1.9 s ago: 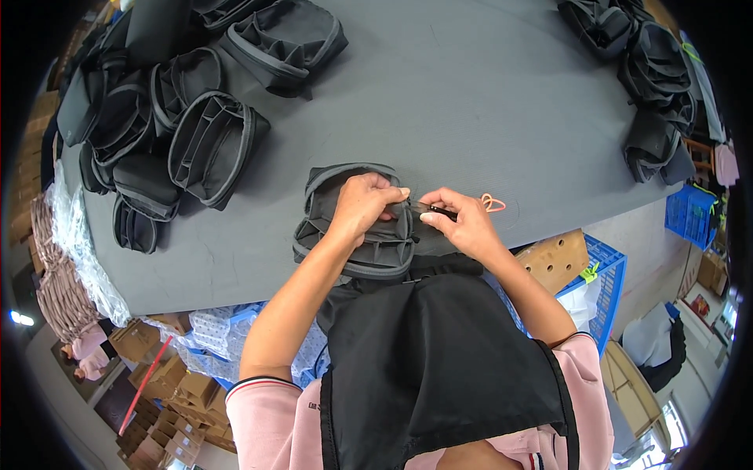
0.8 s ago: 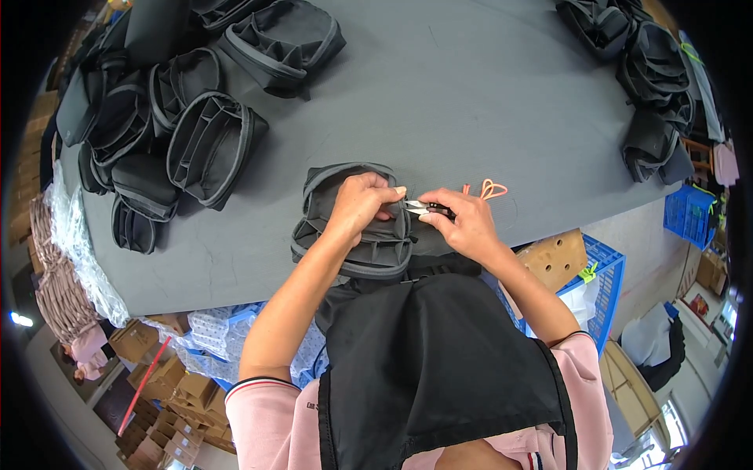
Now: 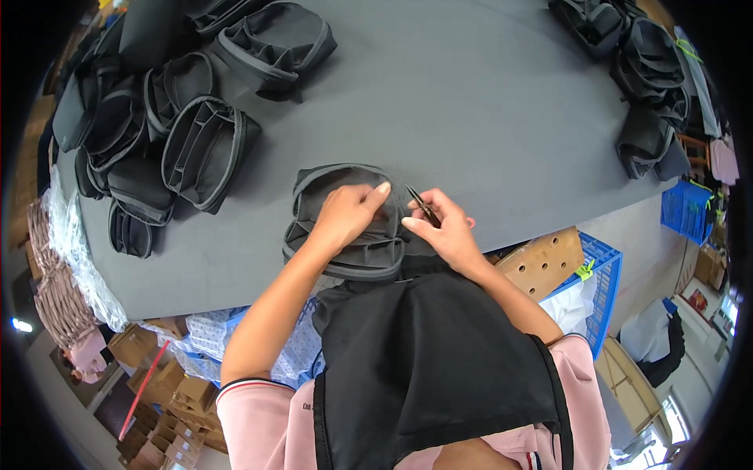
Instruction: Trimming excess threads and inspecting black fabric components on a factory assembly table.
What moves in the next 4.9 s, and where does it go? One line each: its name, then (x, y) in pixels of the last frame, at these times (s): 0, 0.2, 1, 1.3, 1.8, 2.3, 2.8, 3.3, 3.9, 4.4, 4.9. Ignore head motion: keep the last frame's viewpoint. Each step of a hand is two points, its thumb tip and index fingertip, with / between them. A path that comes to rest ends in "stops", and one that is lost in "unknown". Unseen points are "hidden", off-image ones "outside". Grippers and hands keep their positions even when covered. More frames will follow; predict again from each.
black fabric pouch with grey trim: (344, 223) (343, 221) (351, 228) (352, 230) (355, 230) (357, 230) (359, 228) (360, 233) (367, 241) (337, 255) (339, 243)
thread snips with orange cord: (424, 207) (409, 201) (426, 229) (416, 221) (412, 220) (412, 222) (453, 213) (426, 231) (439, 221) (393, 212) (413, 206)
left hand: (388, 190)/(378, 206) (410, 246)/(378, 221) (392, 205)/(379, 211) (393, 210)/(384, 214) (394, 211)/(386, 211) (396, 209)/(381, 215) (412, 205)/(385, 213) (392, 207)/(381, 226) (407, 231)/(381, 243) (375, 241)/(356, 231) (396, 250)/(357, 244)
right hand: (406, 219)/(416, 211) (394, 211)/(403, 209) (429, 238)/(430, 220) (424, 230)/(422, 217) (430, 229)/(424, 224) (428, 232)/(427, 225) (454, 223)/(455, 214) (426, 239)/(426, 222) (437, 227)/(435, 213) (373, 221)/(380, 218) (397, 213)/(406, 210)

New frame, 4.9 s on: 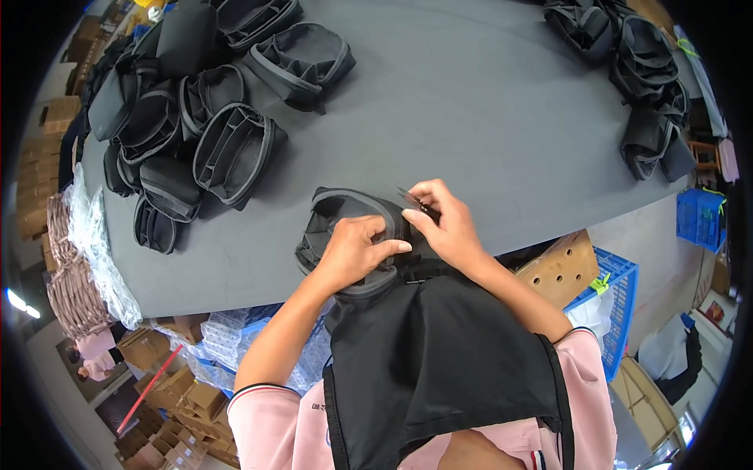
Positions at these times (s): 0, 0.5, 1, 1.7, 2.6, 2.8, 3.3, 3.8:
black fabric pouch with grey trim: (352, 242) (355, 237) (356, 236) (359, 231) (209, 73) (225, 75) stops
thread snips with orange cord: (420, 206) (418, 229) (423, 232) (422, 231) (558, 183) (612, 87) (587, 54) (565, 118)
black fabric pouch with grey trim: (580, 29) (580, 29) (580, 29) (580, 29) (580, 29) (580, 29) (574, 54) (459, 152)
left hand: (405, 247)/(368, 241) (411, 254)/(378, 244) (411, 258)/(380, 241) (418, 258)/(387, 237) (208, 129)/(186, 109) (324, 148)/(315, 115) (490, 156)/(487, 117) (496, 167)/(477, 173)
right hand: (405, 212)/(413, 209) (428, 232)/(419, 217) (433, 238)/(429, 222) (437, 236)/(432, 223) (549, 169)/(536, 171) (606, 73)/(601, 78) (576, 51)/(583, 56) (546, 117)/(539, 115)

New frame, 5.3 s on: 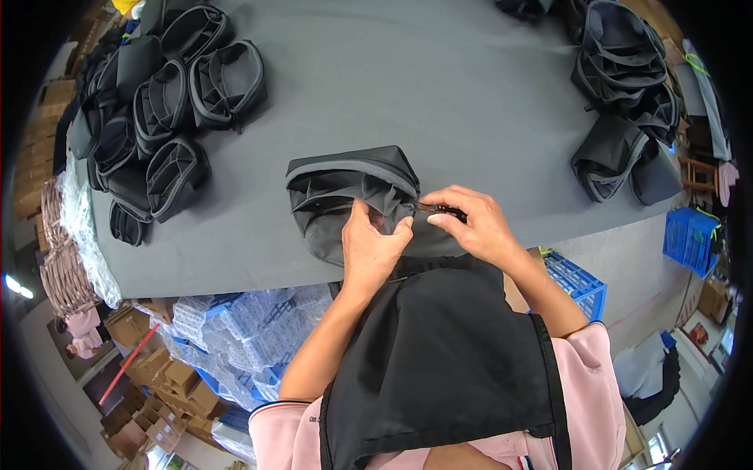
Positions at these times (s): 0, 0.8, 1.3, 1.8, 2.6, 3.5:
thread snips with orange cord: (440, 210) (449, 206) (423, 209) (420, 228) (416, 228) (424, 224)
black fabric pouch with grey trim: (352, 203) (345, 196) (339, 191) (350, 191) (354, 187) (357, 232)
left hand: (407, 219)/(380, 213) (381, 201)/(372, 185) (369, 192)/(360, 174) (397, 192)/(383, 179) (388, 233)/(384, 195) (409, 274)/(411, 272)
right hand: (434, 217)/(428, 202) (438, 215)/(432, 194) (418, 215)/(418, 201) (427, 237)/(424, 219) (407, 223)/(400, 205) (399, 236)/(408, 237)

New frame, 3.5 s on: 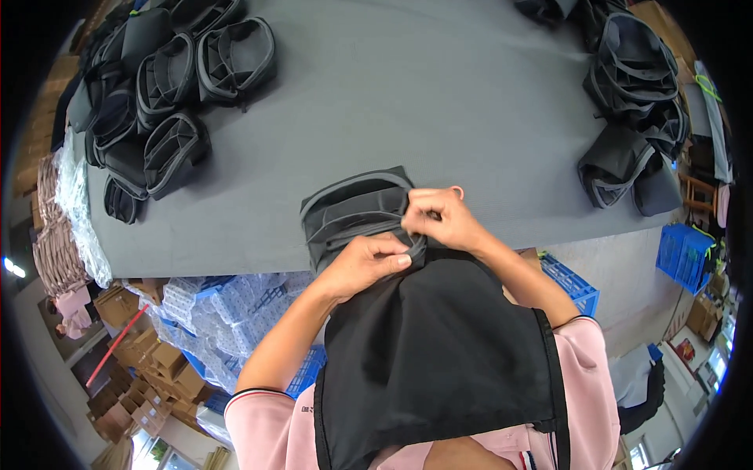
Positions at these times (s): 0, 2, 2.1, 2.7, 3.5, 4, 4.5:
thread snips with orange cord: (431, 215) (420, 231) (420, 231) (416, 209) (393, 170) (375, 137) (427, 193)
black fabric pouch with grey trim: (361, 219) (360, 231) (360, 231) (352, 222) (345, 198) (348, 218) (342, 215)
left hand: (411, 265)/(413, 263) (383, 256)/(397, 238) (382, 256)/(397, 237) (384, 231)/(400, 220) (302, 166)/(316, 154) (389, 183)/(378, 197) (381, 178)/(368, 189)
right hand: (404, 225)/(413, 227) (416, 241)/(415, 220) (416, 240)/(415, 220) (418, 214)/(414, 205) (382, 179)/(385, 163) (366, 165)/(365, 155) (419, 196)/(422, 183)

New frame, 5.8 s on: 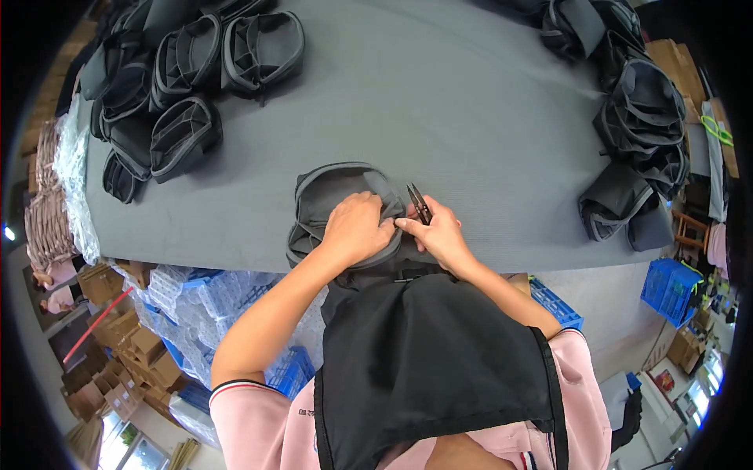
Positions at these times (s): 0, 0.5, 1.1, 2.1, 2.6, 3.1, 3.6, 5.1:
thread snips with orange cord: (420, 204) (421, 190) (427, 212) (443, 194) (402, 187) (382, 195) (448, 217) (430, 246)
black fabric pouch with grey trim: (347, 219) (353, 218) (354, 220) (354, 223) (352, 230) (349, 230) (376, 232) (371, 241)
left hand: (390, 223)/(370, 215) (392, 198)/(374, 207) (392, 200)/(379, 205) (399, 209)/(386, 207) (404, 231)/(382, 223) (411, 231)/(388, 224) (411, 228)/(412, 202) (400, 217)/(404, 205)
right hand: (399, 222)/(410, 218) (400, 209)/(405, 205) (432, 216)/(428, 200) (431, 201)/(433, 188) (386, 198)/(397, 182) (394, 193)/(393, 177) (440, 219)/(447, 203) (432, 249)/(432, 237)

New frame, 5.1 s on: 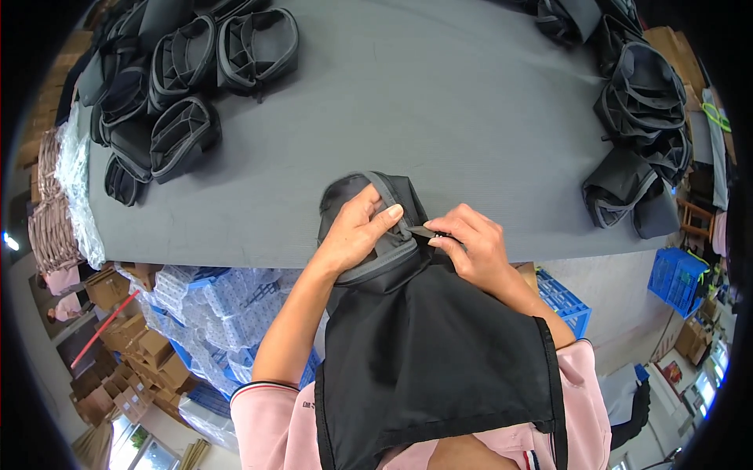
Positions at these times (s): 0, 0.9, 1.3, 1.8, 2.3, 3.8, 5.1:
thread snips with orange cord: (433, 235) (443, 212) (600, 263) (529, 181) (574, 200) (229, 14) (301, 48)
black fabric pouch with grey trim: (373, 231) (406, 204) (421, 181) (121, 87) (118, 127) stops
left hand: (401, 207)/(405, 195) (377, 170)/(393, 178) (336, 166)/(368, 165) (95, 129)/(102, 119) (141, 146)/(125, 157) (206, 28)/(200, 25) (214, 79)/(203, 68)
right hand: (435, 239)/(435, 227) (454, 217)/(454, 203) (557, 276)/(561, 278) (516, 174)/(504, 181) (561, 189)/(553, 191) (221, 18)/(228, 14) (292, 55)/(293, 47)

